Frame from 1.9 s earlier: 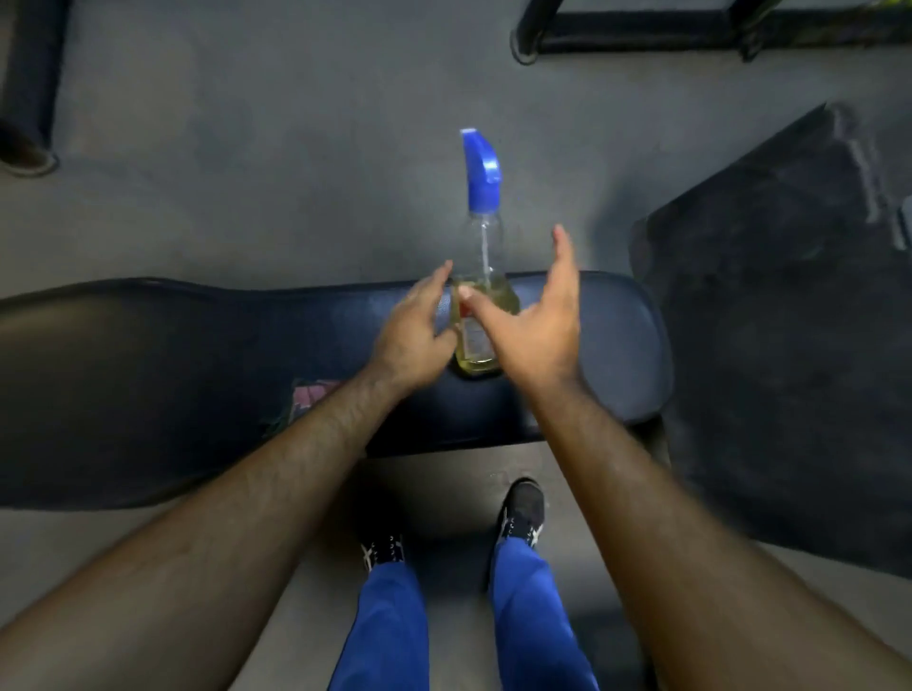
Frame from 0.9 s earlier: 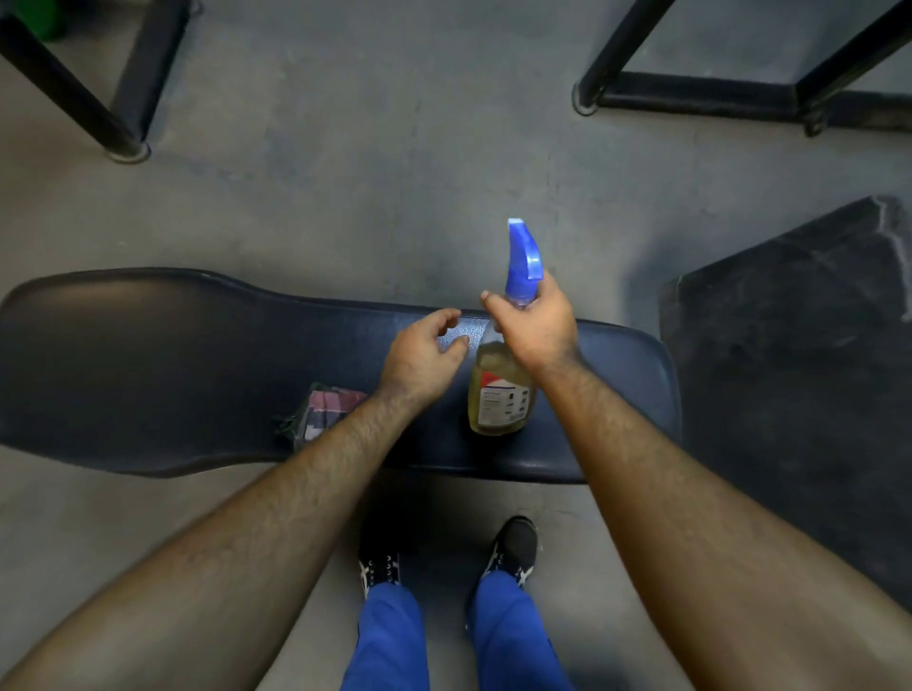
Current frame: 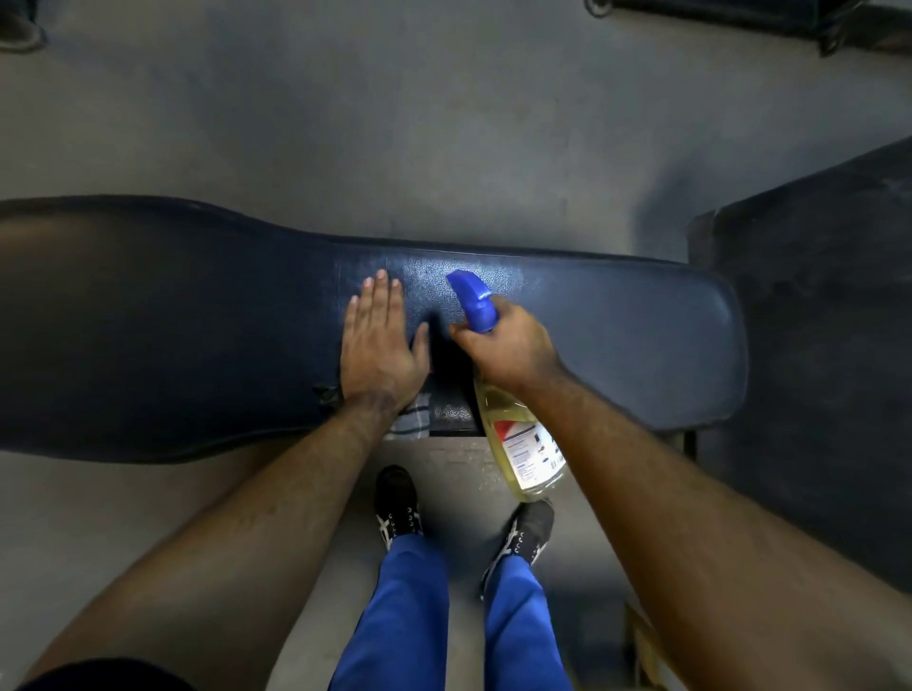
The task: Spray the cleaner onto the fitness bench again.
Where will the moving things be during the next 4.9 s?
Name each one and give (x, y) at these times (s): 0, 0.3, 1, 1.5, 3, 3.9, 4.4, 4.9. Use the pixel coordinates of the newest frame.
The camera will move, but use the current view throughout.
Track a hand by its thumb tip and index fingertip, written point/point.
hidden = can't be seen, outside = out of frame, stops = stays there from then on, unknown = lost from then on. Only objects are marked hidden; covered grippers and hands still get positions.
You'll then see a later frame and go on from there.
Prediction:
spray bottle with blue trigger head: (507, 399) (546, 415) (710, 442) (763, 467) (621, 541) (527, 473) (327, 276) (239, 246)
left hand: (420, 327)/(389, 285) (469, 340)/(454, 295) (647, 366)/(620, 327) (647, 366)/(624, 326) (505, 387)/(481, 344) (445, 370)/(400, 314) (352, 369)/(341, 331) (279, 306)/(266, 293)
right hand: (452, 324)/(474, 333) (493, 342)/(505, 339) (679, 357)/(684, 351) (738, 393)/(737, 391) (588, 464)/(595, 461) (482, 404)/(501, 399) (250, 224)/(285, 212) (144, 247)/(214, 238)

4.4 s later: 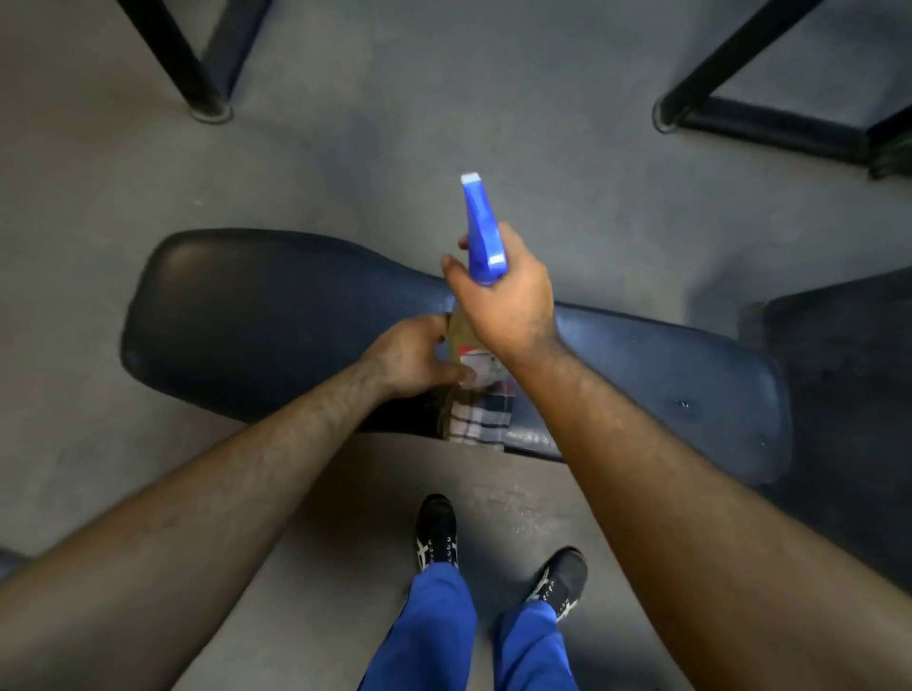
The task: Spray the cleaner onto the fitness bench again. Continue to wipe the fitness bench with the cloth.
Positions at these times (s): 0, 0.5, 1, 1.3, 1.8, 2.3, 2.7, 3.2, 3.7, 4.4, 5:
spray bottle with blue trigger head: (477, 302) (416, 276) (413, 286) stops
folded plaid cloth: (480, 406) (480, 406) (469, 410) (474, 397) (503, 383) (539, 351) (536, 315) (544, 342) (545, 390) (574, 419) (583, 353)
left hand: (473, 373)/(467, 345) (426, 321)/(412, 312) (406, 380)/(396, 375) (432, 411)/(435, 381) (451, 393)/(452, 361) (476, 369)/(472, 339) (478, 369)/(471, 338) (478, 371)/(473, 339) (496, 372)/(492, 341) (550, 361)/(547, 334) (559, 368)/(548, 336)
right hand: (449, 261)/(468, 257) (373, 268)/(408, 268) (453, 378)/(473, 359) (457, 422)/(463, 380) (485, 401)/(495, 363) (533, 368)/(530, 330) (516, 330)/(524, 301) (538, 358)/(539, 321) (526, 410)/(540, 370) (572, 451)/(564, 410) (588, 379)/(579, 343)

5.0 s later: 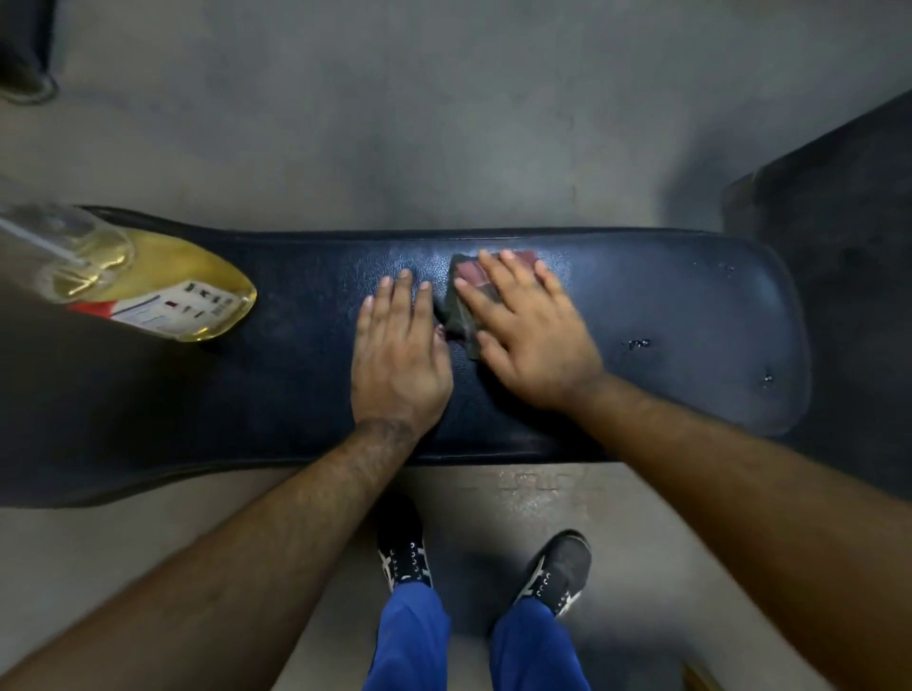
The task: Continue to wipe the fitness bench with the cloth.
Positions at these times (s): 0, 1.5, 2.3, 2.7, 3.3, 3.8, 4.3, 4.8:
folded plaid cloth: (492, 296) (601, 319) (669, 274) (662, 342) (769, 362) (748, 299) (697, 258) (715, 257)
left hand: (437, 329)/(417, 284) (547, 308)/(531, 264) (545, 305)/(530, 265) (545, 327)/(530, 285) (642, 301)/(632, 258) stops
right hand: (485, 336)/(469, 285) (584, 354)/(578, 297) (642, 296)/(645, 243) (624, 361)/(648, 307) (739, 376)/(751, 329) (733, 320)/(736, 268) (686, 294)/(660, 251) (690, 282)/(683, 236)

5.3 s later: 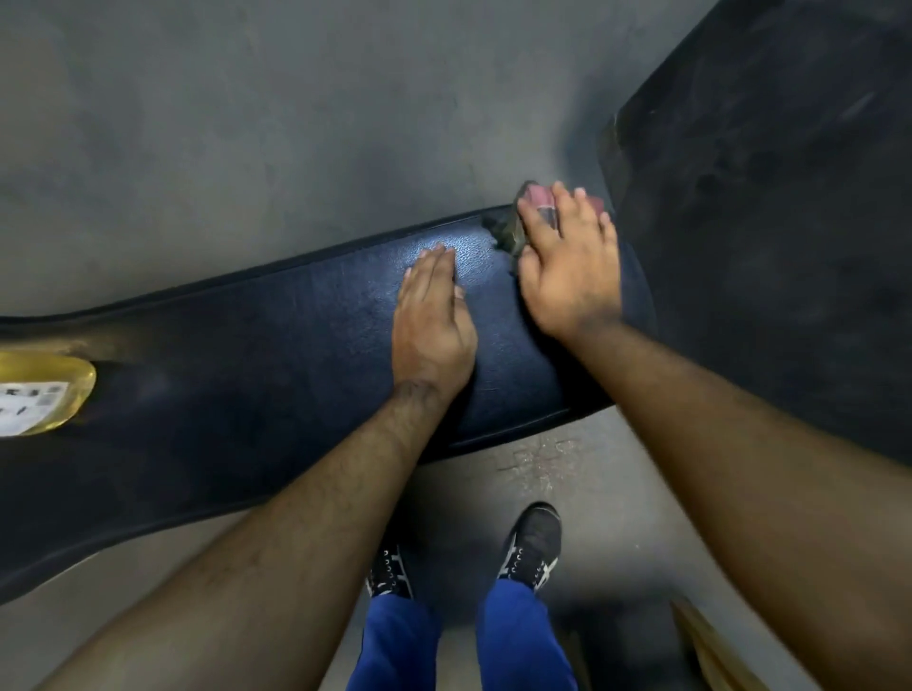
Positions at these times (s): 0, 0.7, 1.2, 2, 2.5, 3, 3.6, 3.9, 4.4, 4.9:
spray bottle with blue trigger head: (26, 393) (26, 393) (26, 393) (26, 393) (26, 393) (26, 393) (26, 393) (26, 393) outside outside
folded plaid cloth: (553, 228) (512, 370) (490, 338) (321, 304) (318, 389) (246, 347) (245, 349) (217, 392) (148, 388) (52, 431)
left hand: (448, 289)/(439, 250) (434, 359)/(417, 313) (302, 393)/(286, 352) (286, 392)/(271, 351) (219, 427)/(193, 384) (153, 439)/(130, 395) (144, 447)/(129, 402) (61, 501)/(54, 471) outside outside
right hand: (531, 253)/(529, 207) (496, 412)/(480, 356) (454, 373)/(470, 316) (316, 341)/(301, 298) (296, 431)/(296, 366) (236, 385)/(229, 322) (239, 384)/(230, 324) (204, 435)/(199, 372) (145, 433)/(130, 373) (40, 474)/(35, 412)

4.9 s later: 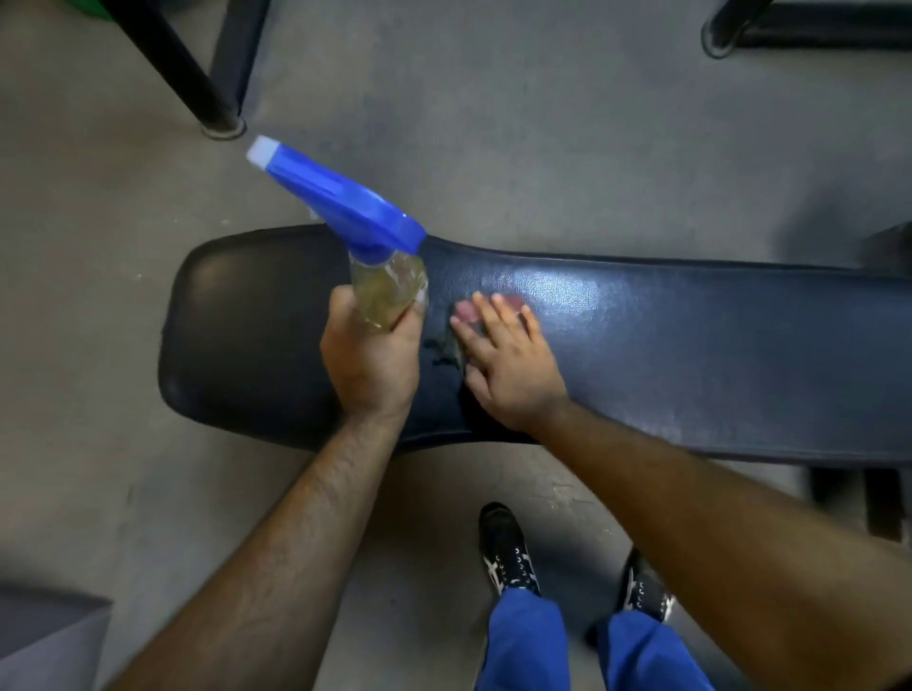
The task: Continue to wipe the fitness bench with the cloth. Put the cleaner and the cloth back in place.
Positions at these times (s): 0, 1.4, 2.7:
spray bottle with blue trigger head: (382, 268) outside outside
folded plaid cloth: (484, 335) outside outside
left hand: (419, 292)/(382, 293) outside outside
right hand: (474, 364)/(465, 317) outside outside

